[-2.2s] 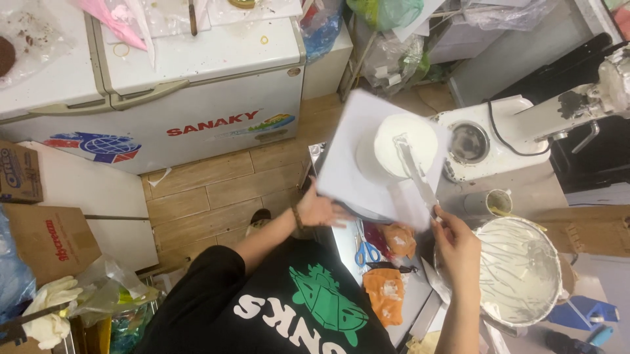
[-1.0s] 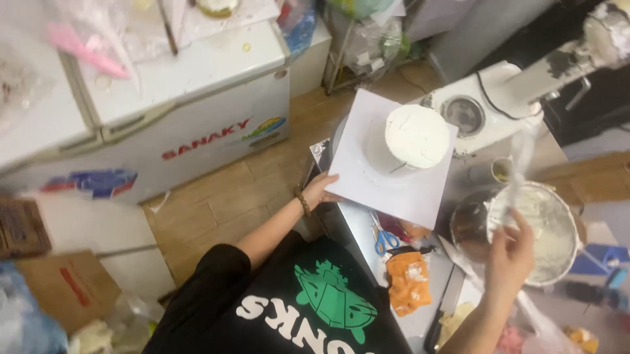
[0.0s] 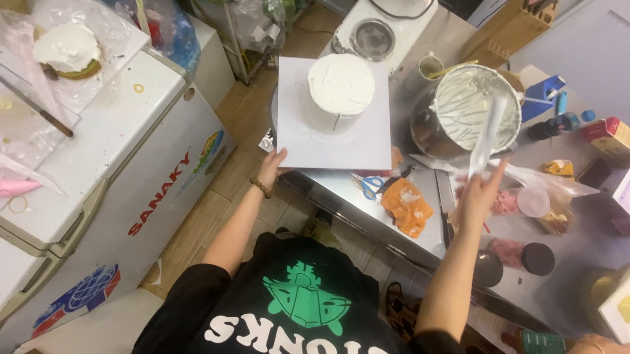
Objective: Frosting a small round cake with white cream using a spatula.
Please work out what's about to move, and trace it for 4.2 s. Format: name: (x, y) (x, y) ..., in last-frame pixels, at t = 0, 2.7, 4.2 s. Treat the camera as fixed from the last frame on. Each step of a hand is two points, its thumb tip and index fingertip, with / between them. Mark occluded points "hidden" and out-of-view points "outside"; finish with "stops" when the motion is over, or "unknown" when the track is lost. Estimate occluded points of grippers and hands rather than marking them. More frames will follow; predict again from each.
round grey cake turntable: (275, 123) (272, 109) (263, 117)
metal icing spatula with pink handle: (482, 149) (421, 187) (421, 187)
left hand: (284, 149)/(289, 145) (293, 142)/(286, 124) (326, 210)/(333, 210)

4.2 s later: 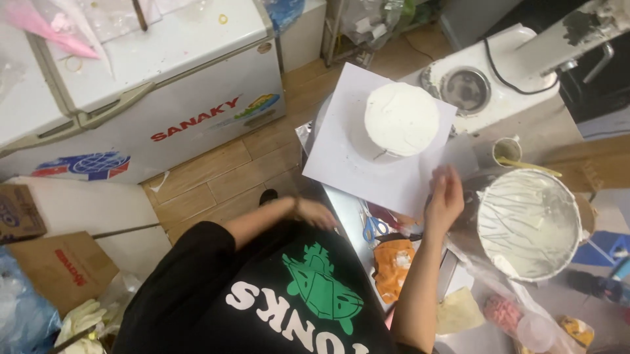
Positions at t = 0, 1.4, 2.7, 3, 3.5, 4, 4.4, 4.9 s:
white frosted round cake on square board: (394, 126) (383, 123) (392, 124) (401, 114) (390, 116) stops
round grey cake turntable: (325, 110) hidden (350, 81) (341, 171) (358, 187) stops
clear plastic cake scraper: (455, 159) (403, 164) (401, 172) (402, 169) (587, 279) (546, 265) (609, 312) (550, 258)
left hand: (334, 224)/(340, 225) (288, 139)/(327, 155) (291, 144)/(333, 159) (271, 129)/(319, 137) (278, 143)/(321, 158) (275, 147)/(318, 162) (275, 148)/(320, 164) (279, 147)/(323, 164)
right hand: (441, 178)/(448, 165) (392, 179)/(400, 164) (390, 185)/(399, 170) (401, 193)/(409, 179) (574, 275)/(585, 270) (555, 278)/(557, 266) (580, 302)/(596, 295) (535, 278)/(554, 264)

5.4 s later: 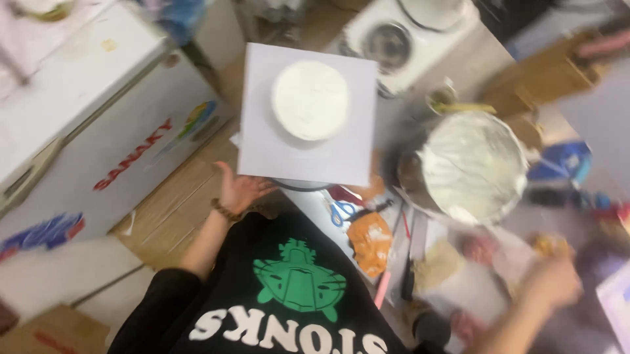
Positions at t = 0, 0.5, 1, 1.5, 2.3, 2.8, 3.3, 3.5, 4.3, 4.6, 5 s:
white frosted round cake on square board: (309, 105) (301, 110) (297, 118) (309, 119) (305, 120) (302, 115) (309, 113) (315, 114) (313, 121) (307, 124) (305, 115)
round grey cake turntable: (300, 185) (321, 183) (254, 178) hidden hidden (247, 168) (278, 187) (265, 172) (264, 77) hidden hidden
clear plastic cake scraper: (455, 156) (390, 95) (298, 107) (332, 81) (319, 112) (309, 95) (317, 89) (299, 89) (304, 92) (321, 113) (342, 130)
left hand: (215, 162)/(267, 161) (239, 169)/(277, 164) (225, 167)/(264, 158) (224, 171)/(277, 171) (206, 167)/(259, 156) (196, 162)/(248, 147) (210, 162)/(260, 155) (212, 157)/(260, 153) (219, 159)/(268, 157) (199, 162)/(248, 145) (200, 157)/(251, 144)
right hand: (555, 257)/(561, 253) (412, 118)/(408, 105) (323, 118)/(305, 105) (357, 101)/(346, 81) (338, 128)/(316, 116) (339, 110)/(310, 103) (341, 98)/(317, 91) (326, 88)/(304, 80) (329, 88)/(306, 79) (345, 131)/(320, 126) (366, 129)/(353, 115)

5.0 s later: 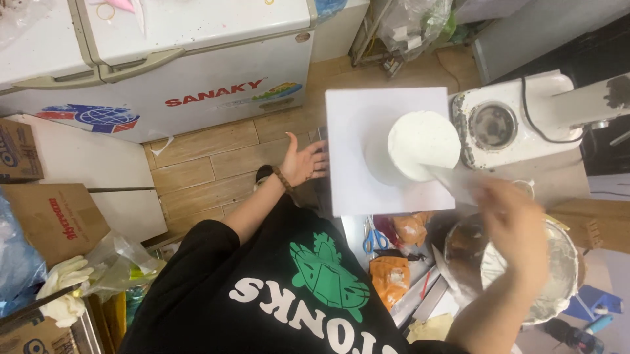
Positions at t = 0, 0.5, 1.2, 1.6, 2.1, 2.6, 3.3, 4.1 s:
white frosted round cake on square board: (411, 148) (414, 135) (415, 138) (421, 139) (423, 129) (415, 137) (424, 136) (415, 146)
round grey cake turntable: hidden hidden hidden (385, 86) (361, 185) (355, 177) (348, 166) (400, 91)
clear plastic cake scraper: (453, 181) (437, 195) (421, 201) (421, 201) (415, 199) (412, 202) (412, 207) (410, 216)
left hand: (288, 132)/(331, 144) (290, 114)/(332, 122) (300, 143)/(341, 158) (310, 136)/(349, 156) (310, 139)/(349, 159) (313, 140)/(346, 161) (310, 136)/(346, 153) (312, 142)/(349, 164)
right hand: (476, 192)/(472, 174) (456, 193)/(460, 191) (433, 193)/(439, 186) (433, 199)/(438, 192) (427, 193)/(432, 186) (423, 199)/(428, 193) (424, 198)/(429, 192) (421, 210)/(425, 204)

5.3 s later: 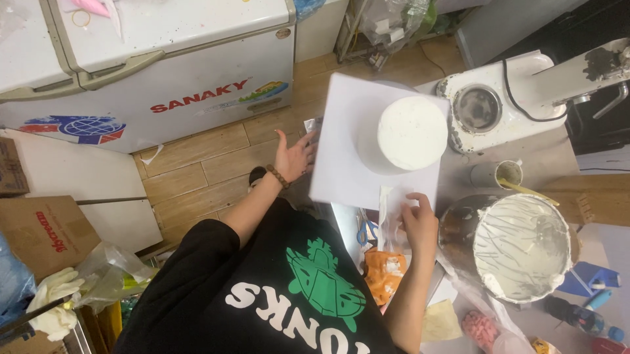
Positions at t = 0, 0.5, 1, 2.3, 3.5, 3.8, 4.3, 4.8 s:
clear plastic cake scraper: (394, 209) (617, 303) (603, 305) (613, 266) (555, 309) (556, 288) outside (586, 212)
left hand: (274, 128)/(317, 132) (297, 138)/(326, 153) (321, 151)/(336, 162) (316, 147)/(332, 159) (316, 144)/(331, 154) (306, 144)/(321, 155) (300, 142)/(314, 159) (308, 151)/(329, 165)
right hand: (403, 204)/(407, 198) (576, 308)/outside (586, 297)/(601, 295) (613, 277)/(625, 263) (546, 309)/(549, 302) (547, 304)/(558, 286) outside (569, 228)/(575, 218)

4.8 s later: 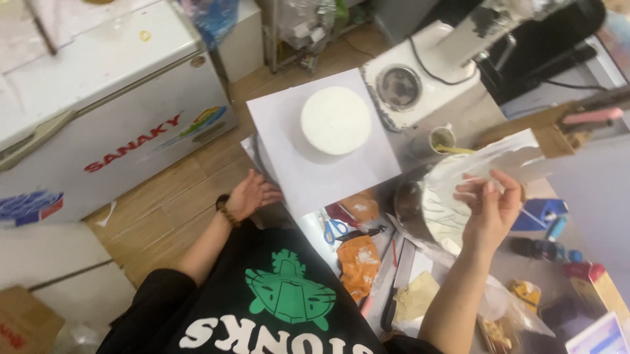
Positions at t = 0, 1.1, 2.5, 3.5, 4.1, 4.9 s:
white frosted round cake on square board: (331, 127) (339, 123) (341, 127) (348, 125) (347, 127) (344, 122)
round grey cake turntable: (263, 159) hidden (272, 155) (276, 156) stops
clear plastic cake scraper: (500, 165) (361, 164) (353, 171) (365, 178) (369, 167) (364, 159)
left hand: (250, 169)/(276, 177) (226, 162)/(271, 161) (235, 156)/(280, 162) (254, 155)/(282, 154) (300, 181)/(291, 170) (300, 183)/(289, 173)
right hand: (490, 184)/(494, 174) (351, 180)/(357, 167) (341, 189)/(347, 176) (364, 191)/(368, 187) (363, 179)/(366, 175) (362, 170)/(363, 164)

